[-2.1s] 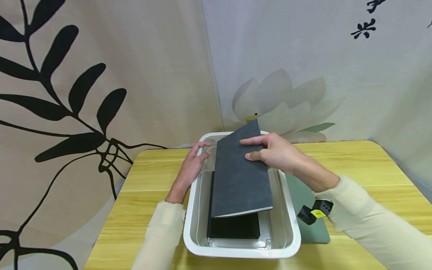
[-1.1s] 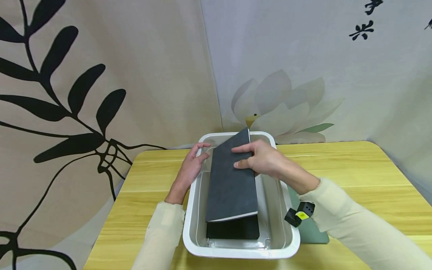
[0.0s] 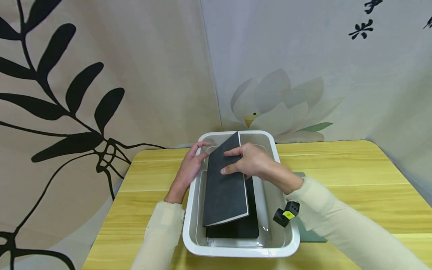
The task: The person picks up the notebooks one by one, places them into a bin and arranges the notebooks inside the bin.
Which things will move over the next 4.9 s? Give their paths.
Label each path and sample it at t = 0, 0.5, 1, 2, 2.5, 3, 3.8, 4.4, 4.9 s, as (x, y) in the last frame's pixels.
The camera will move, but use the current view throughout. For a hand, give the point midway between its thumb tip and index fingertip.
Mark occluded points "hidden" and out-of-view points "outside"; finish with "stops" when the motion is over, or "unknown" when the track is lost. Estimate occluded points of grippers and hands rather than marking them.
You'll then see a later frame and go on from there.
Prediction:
dark gray notebook: (225, 181) (224, 184) (223, 186) (223, 190) (223, 190) (224, 191) (223, 191) stops
right hand: (220, 164) (218, 167) (217, 169) (215, 173) (216, 174) (217, 175) (217, 177) stops

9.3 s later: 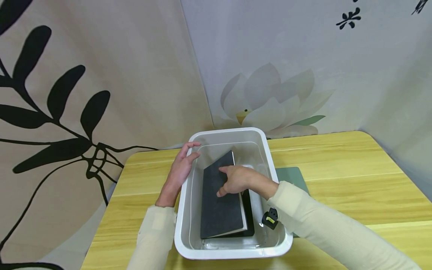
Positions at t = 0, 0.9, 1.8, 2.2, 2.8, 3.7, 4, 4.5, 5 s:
right hand: (214, 181) (215, 180) (217, 180) (218, 179) (220, 178) (219, 177) (215, 174) (222, 167) (248, 159)

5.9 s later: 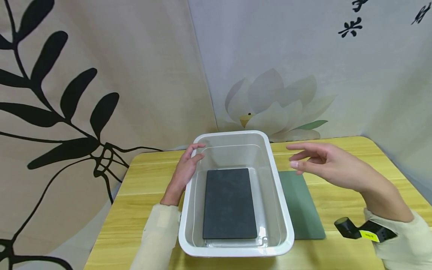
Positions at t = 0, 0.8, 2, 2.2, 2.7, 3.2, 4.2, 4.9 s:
right hand: (284, 158) (295, 162) (295, 170) (295, 172) (294, 174) (291, 174) (296, 177) (295, 188)

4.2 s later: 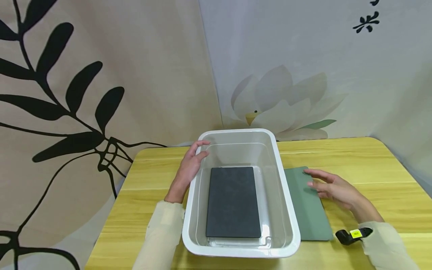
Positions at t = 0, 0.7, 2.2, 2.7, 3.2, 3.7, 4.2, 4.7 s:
right hand: (302, 178) (301, 188) (292, 192) (292, 192) (291, 191) (290, 189) (291, 187) (294, 183)

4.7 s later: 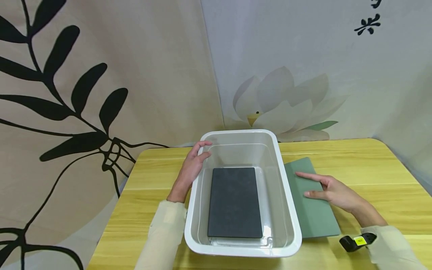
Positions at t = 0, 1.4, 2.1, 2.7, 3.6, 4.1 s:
green notebook: (306, 198) (314, 193) (316, 190) (319, 187) (323, 183) (326, 179)
right hand: (296, 183) (305, 176) (309, 172) (313, 169) (320, 164) (325, 160)

